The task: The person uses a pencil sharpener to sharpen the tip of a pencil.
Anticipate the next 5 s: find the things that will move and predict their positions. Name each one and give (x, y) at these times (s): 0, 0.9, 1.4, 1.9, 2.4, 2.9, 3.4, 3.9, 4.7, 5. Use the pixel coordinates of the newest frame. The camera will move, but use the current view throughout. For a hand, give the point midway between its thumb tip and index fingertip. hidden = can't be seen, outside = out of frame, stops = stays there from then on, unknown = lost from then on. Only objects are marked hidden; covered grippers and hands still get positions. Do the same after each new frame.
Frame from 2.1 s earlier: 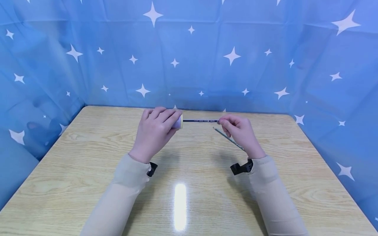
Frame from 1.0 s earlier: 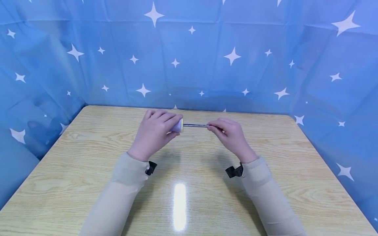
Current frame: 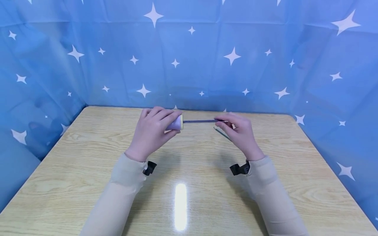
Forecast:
purple pencil sharpener with yellow cap: (174, 123) (179, 123) (171, 124) (173, 121) (174, 123) (171, 125) (173, 122) (159, 115) (171, 121) (174, 123)
left hand: (185, 123) (187, 120) (182, 124) (181, 118) (183, 122) (182, 124) (182, 121) (169, 114) (180, 119) (184, 122)
right hand: (220, 122) (219, 130) (215, 126) (214, 126) (216, 126) (216, 127) (218, 128) (227, 125) (220, 128) (218, 129)

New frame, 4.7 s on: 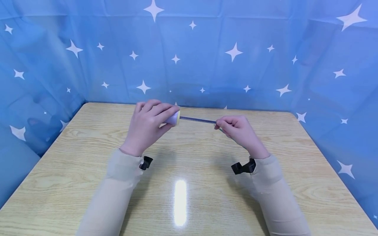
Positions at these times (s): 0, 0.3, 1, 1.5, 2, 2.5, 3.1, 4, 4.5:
purple pencil sharpener with yellow cap: (171, 117) (174, 120) (174, 121) (172, 121) (174, 119) (174, 115) (173, 113) (178, 113) (172, 118)
right hand: (221, 125) (219, 126) (213, 121) (213, 124) (216, 120) (218, 117) (218, 115) (218, 120) (215, 118)

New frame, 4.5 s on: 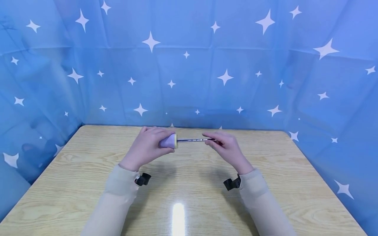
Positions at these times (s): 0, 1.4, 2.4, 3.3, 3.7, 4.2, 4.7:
purple pencil sharpener with yellow cap: (168, 141) (167, 140) (173, 137) (174, 136) (168, 140) (166, 141) (174, 138)
left hand: (179, 141) (179, 141) (180, 136) (181, 134) (179, 140) (177, 142) (182, 136)
right hand: (209, 140) (216, 140) (213, 139) (214, 146) (211, 143) (207, 146) (212, 148)

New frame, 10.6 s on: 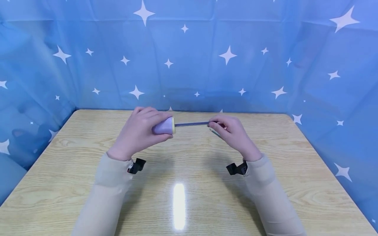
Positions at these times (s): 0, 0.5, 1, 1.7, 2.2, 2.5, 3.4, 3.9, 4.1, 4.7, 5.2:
purple pencil sharpener with yellow cap: (164, 126) (161, 120) (165, 122) (145, 110) (154, 115) (159, 117) (168, 121) (170, 124) (169, 124) (165, 122) (168, 119)
dark blue pencil: (196, 123) (192, 121) (196, 121) (207, 112) (202, 119) (200, 120) (200, 123) (201, 124) (201, 124) (197, 121) (197, 122)
left hand: (176, 126) (173, 121) (176, 122) (156, 110) (166, 114) (169, 116) (178, 121) (181, 124) (181, 125) (177, 122) (176, 116)
right hand: (213, 126) (212, 127) (211, 124) (227, 123) (222, 126) (219, 126) (212, 128) (213, 129) (214, 128) stops

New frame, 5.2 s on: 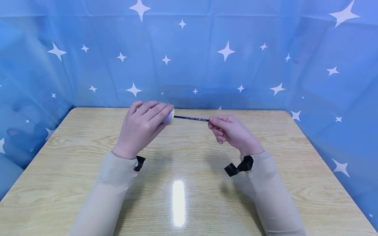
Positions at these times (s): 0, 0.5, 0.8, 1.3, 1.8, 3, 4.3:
purple pencil sharpener with yellow cap: (165, 117) (157, 122) (161, 117) (165, 119) (157, 127) (168, 121) (170, 120)
left hand: (174, 113) (172, 123) (171, 116) (175, 117) (172, 129) (177, 120) (180, 119)
right hand: (214, 125) (208, 127) (209, 126) (211, 126) (206, 124) (207, 124) (194, 123)

